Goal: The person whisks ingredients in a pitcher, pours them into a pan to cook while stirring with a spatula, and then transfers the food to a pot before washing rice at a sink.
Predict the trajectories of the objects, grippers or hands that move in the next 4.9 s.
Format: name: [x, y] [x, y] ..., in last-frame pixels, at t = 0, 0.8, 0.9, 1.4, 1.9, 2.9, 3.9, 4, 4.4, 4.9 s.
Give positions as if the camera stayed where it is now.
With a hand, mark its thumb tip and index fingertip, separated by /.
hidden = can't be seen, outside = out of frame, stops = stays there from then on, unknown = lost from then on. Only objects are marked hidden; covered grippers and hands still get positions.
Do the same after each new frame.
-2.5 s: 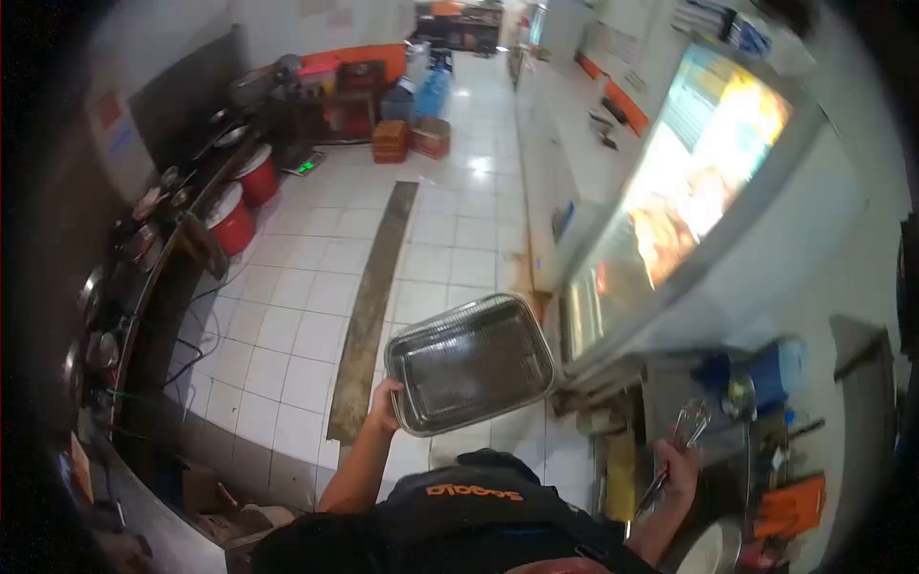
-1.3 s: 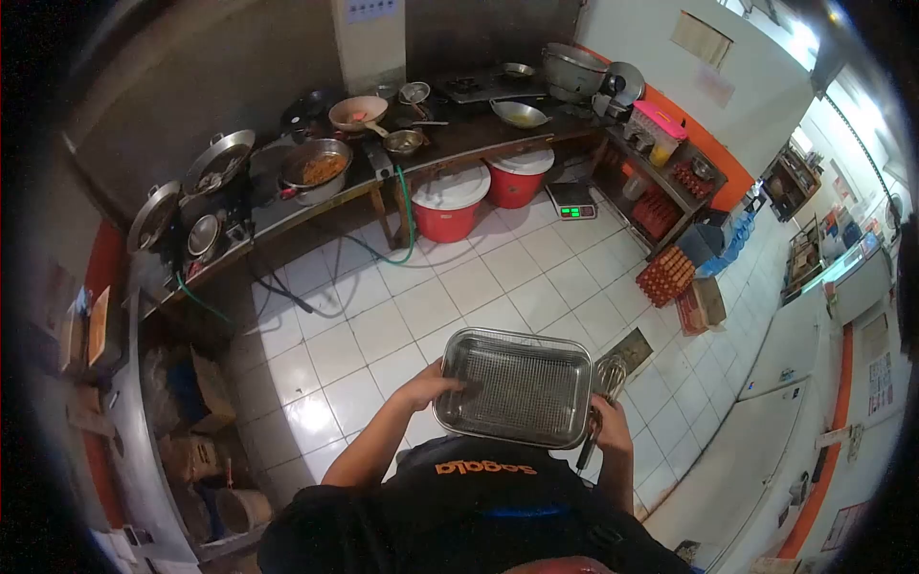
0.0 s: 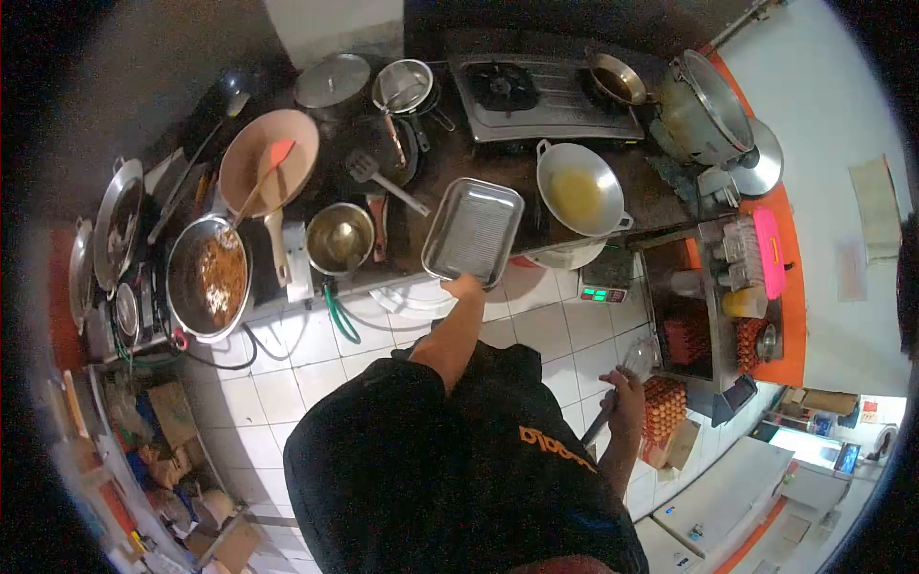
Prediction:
rectangular steel mesh tray: [472, 232] [460, 205] stops
metal whisk: [620, 387] [621, 206] [647, 215] [704, 292] [700, 303] [693, 312] [595, 198] [583, 194] [615, 187] [616, 186]
silver two-handled wok with yellow oil: [580, 189] [580, 189] [580, 189] [578, 191] [584, 155] [508, 69] stops
small rectangular steel lid: hidden [735, 276] [735, 276] [735, 276] [735, 276] [735, 276] [735, 276] [735, 276] [737, 275] [766, 266]
left hand: [464, 266]/[449, 270] [520, 263]/[513, 265] [548, 236]/[542, 238] [552, 228]/[545, 223] [550, 192]/[544, 188] [498, 99]/[491, 95] [588, 218]/[573, 212] [576, 213]/[562, 211] [610, 197]/[605, 195] [732, 255]/[734, 249]
right hand: [614, 378]/[620, 370] [605, 205]/[608, 205] [632, 218]/[636, 217] [699, 289]/[700, 293] [698, 300]/[696, 304] [690, 310]/[687, 313] [723, 267]/[723, 270] [753, 287]/[754, 289] [732, 277]/[733, 277] [765, 268]/[764, 270]

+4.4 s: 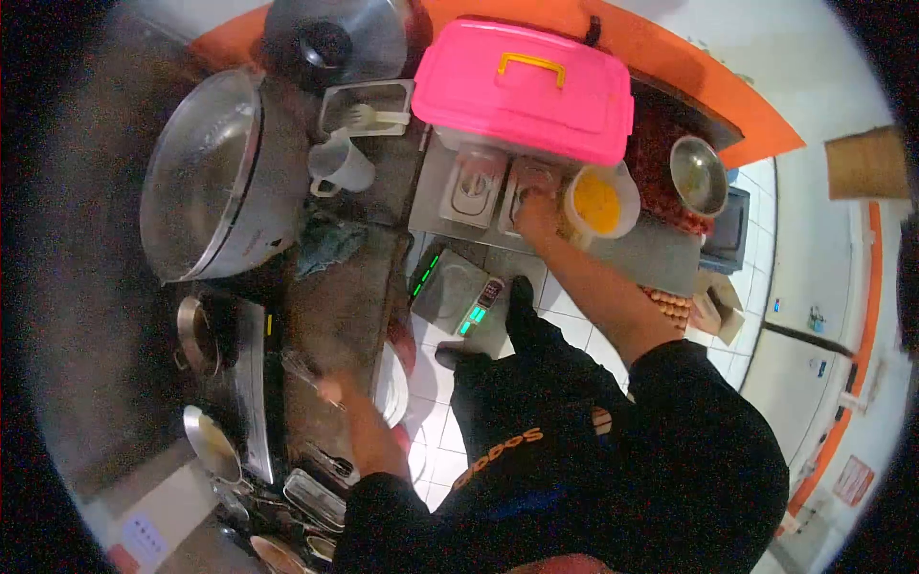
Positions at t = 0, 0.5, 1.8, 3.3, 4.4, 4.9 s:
small rectangular steel lid: [530, 194] [531, 171] [545, 79] stops
small rectangular steel lid: [472, 188] [472, 181] [493, 63] stops
small steel seasoning container: [528, 202] hidden [529, 195] [525, 260] [559, 222] [537, 206]
small blue measuring spoon: hidden hidden hidden [539, 266] [551, 244] [627, 204]
left hand: [330, 372]/[327, 373] [485, 190]/[477, 178] [479, 157]/[470, 158] [492, 286]/[488, 272] [520, 249]/[515, 232] [503, 237]/[493, 218]
right hand: [526, 210]/[529, 198] [534, 177]/[540, 171] [519, 218]/[518, 214] [566, 261]/[560, 259] [580, 244]/[575, 243] [652, 216]/[650, 211]

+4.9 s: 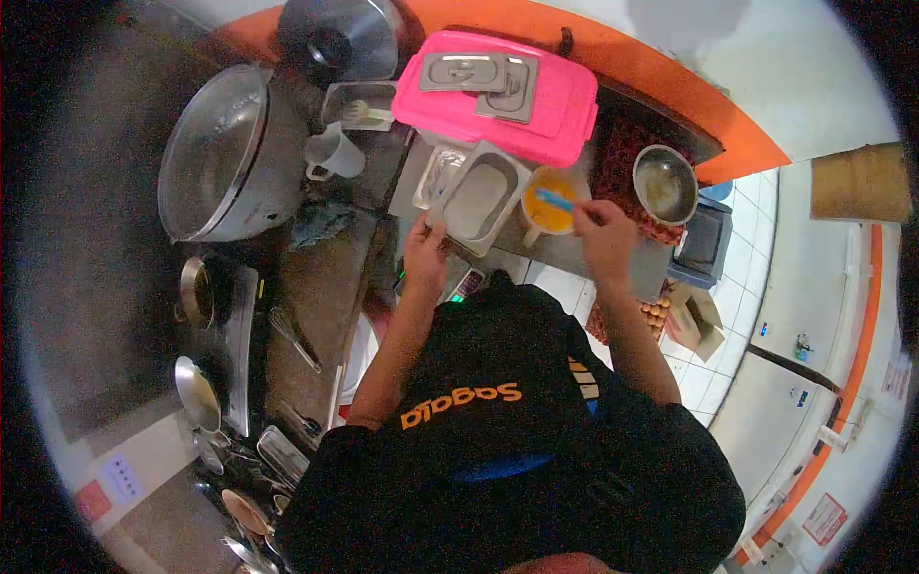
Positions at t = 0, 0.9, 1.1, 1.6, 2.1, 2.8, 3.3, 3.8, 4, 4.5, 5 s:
small steel seasoning container: [478, 198] [481, 203] [477, 201] [498, 208] [472, 197] [498, 198] [471, 189] [499, 186] [496, 190] [473, 183] [507, 188]
small blue measuring spoon: [554, 199] [542, 209] [569, 200] [480, 235] [581, 199] [478, 224] [564, 194] [482, 209] [475, 215] [585, 186] [487, 212]
left hand: [442, 223]/[439, 206] [442, 229]/[439, 214] [439, 226]/[436, 211] [453, 232]/[454, 215] [436, 224]/[434, 210] [454, 224]/[453, 207] [431, 214]/[428, 198] [454, 212]/[449, 195] [454, 216]/[451, 198] [437, 206]/[434, 193] [460, 214]/[455, 196]
right hand: [577, 212]/[578, 207] [575, 211]/[566, 211] [587, 215]/[592, 210] [488, 240]/[487, 229] [598, 214]/[597, 210] [493, 227]/[492, 223] [594, 198]/[591, 194] [493, 217]/[492, 208] [491, 218]/[490, 212] [600, 199]/[598, 194] [493, 219]/[495, 208]

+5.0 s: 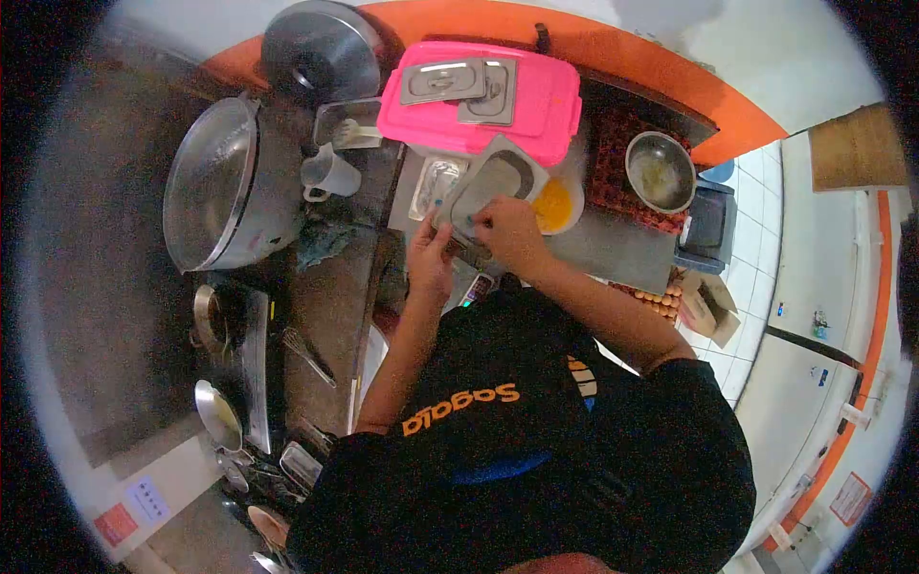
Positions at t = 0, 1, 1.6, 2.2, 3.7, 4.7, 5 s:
small steel seasoning container: [491, 194] [468, 195] [482, 200] [468, 198] [453, 201] [470, 203] [444, 206]
small blue measuring spoon: [474, 220] [506, 204] [478, 221] [557, 200] [567, 200] [472, 217] [561, 201]
left hand: [446, 225]/[442, 207] [430, 223]/[428, 208] [441, 233]/[438, 215] [433, 227]/[428, 211] [419, 230]/[416, 217] [428, 234]/[425, 217] [413, 237]/[408, 223]
right hand: [480, 226]/[481, 215] [534, 210]/[536, 201] [497, 217]/[499, 215] [581, 210]/[583, 206] [586, 207]/[590, 205] [498, 213]/[495, 210] [577, 204]/[574, 206]

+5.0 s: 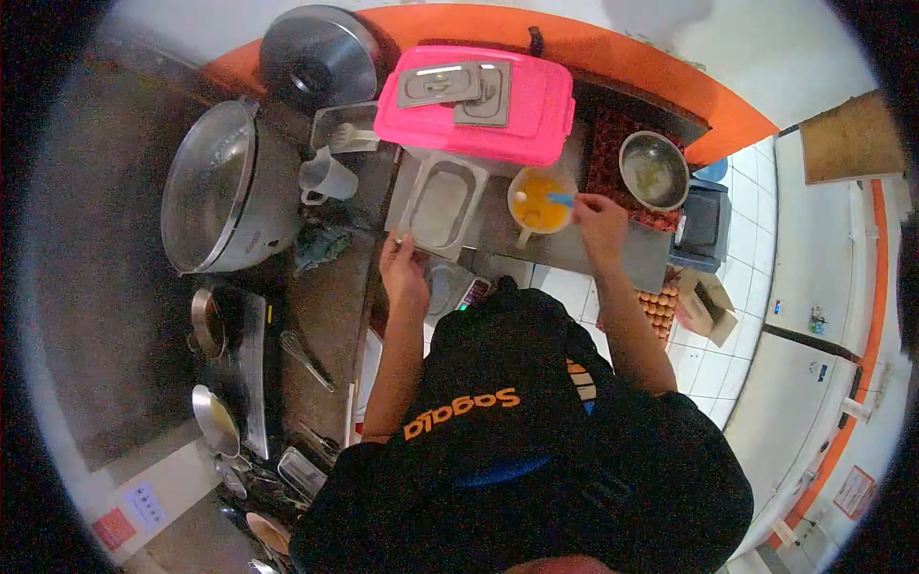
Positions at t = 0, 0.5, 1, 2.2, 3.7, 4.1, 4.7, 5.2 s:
small steel seasoning container: [441, 205] [458, 225] [470, 231] [471, 206] stops
small steel seasoning container: [424, 190] [424, 190] [424, 190] [392, 263] [400, 266] [402, 253] [418, 242] [424, 230]
small blue measuring spoon: [556, 198] [483, 219] [454, 217] stops
small blue measuring spoon: hidden hidden [432, 201] [402, 264] [414, 262] [466, 228] [540, 197] [404, 194]
left hand: [410, 235]/[405, 222] [426, 250]/[425, 238] [454, 253]/[458, 248] [370, 289]/[362, 272] [373, 290]/[371, 275] [377, 280]/[377, 267] [388, 268]/[386, 254] [402, 260]/[399, 248]
right hand: [571, 201]/[568, 204] [494, 234]/[494, 219] [544, 252]/[545, 243] [398, 263]/[400, 257] [397, 277]/[407, 268] [442, 228]/[446, 228] [539, 198]/[546, 193] [489, 195]/[492, 179]

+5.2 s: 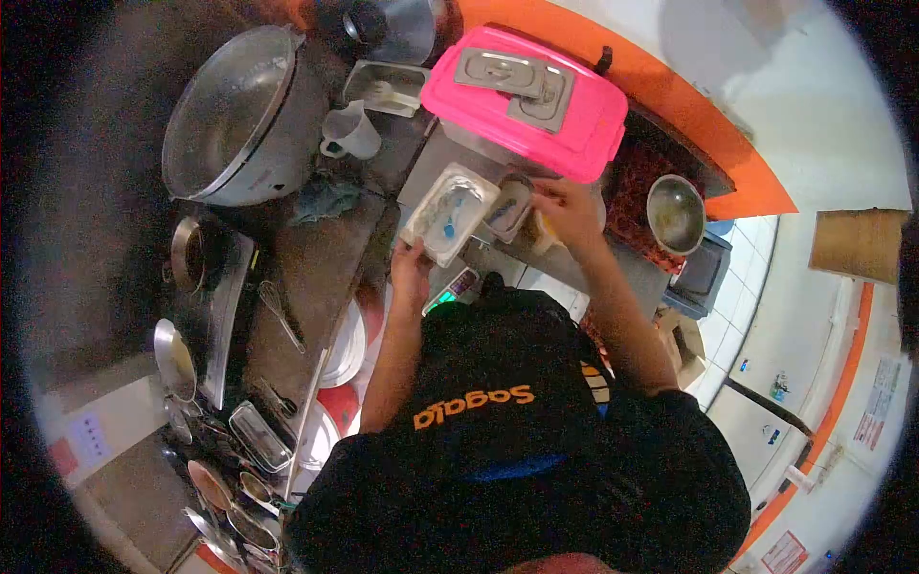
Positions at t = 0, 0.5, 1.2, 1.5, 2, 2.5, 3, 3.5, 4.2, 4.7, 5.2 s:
metal whisk: [281, 314] [281, 314] [281, 314] [281, 314] [281, 314] [281, 314] [281, 314] [281, 314] [286, 305] [432, 320] [591, 221]
small rectangular steel lid: [541, 95] [541, 95] [541, 95] [541, 95] [541, 95] [539, 95] [467, 205] [472, 195] [482, 187] stops
small rectangular steel lid: [498, 72] [498, 72] [498, 72] [498, 72] [498, 72] [480, 72] [409, 176] [433, 166] stops
small steel seasoning container: [508, 208] [508, 208] [505, 202] [484, 194] stops
small steel seasoning container: [449, 214] [451, 174] [438, 169] stops
left hand: [422, 239]/[420, 225] [437, 195]/[434, 187] [477, 224]/[478, 222] [460, 217]/[457, 218] [475, 143]/[466, 137] [483, 71]/[483, 68] [404, 177]/[398, 175] [413, 179]/[404, 169] [306, 330]/[303, 332] [422, 334]/[435, 320] [555, 239]/[549, 222]
right hand: [535, 199]/[539, 184] [603, 292]/[606, 283] [598, 278]/[601, 267] [596, 279]/[597, 273] [557, 106]/[560, 101] [542, 95]/[551, 89] [473, 205]/[480, 195] [473, 205]/[475, 190] [436, 328]/[436, 309] [421, 360]/[412, 334] [595, 228]/[601, 222]

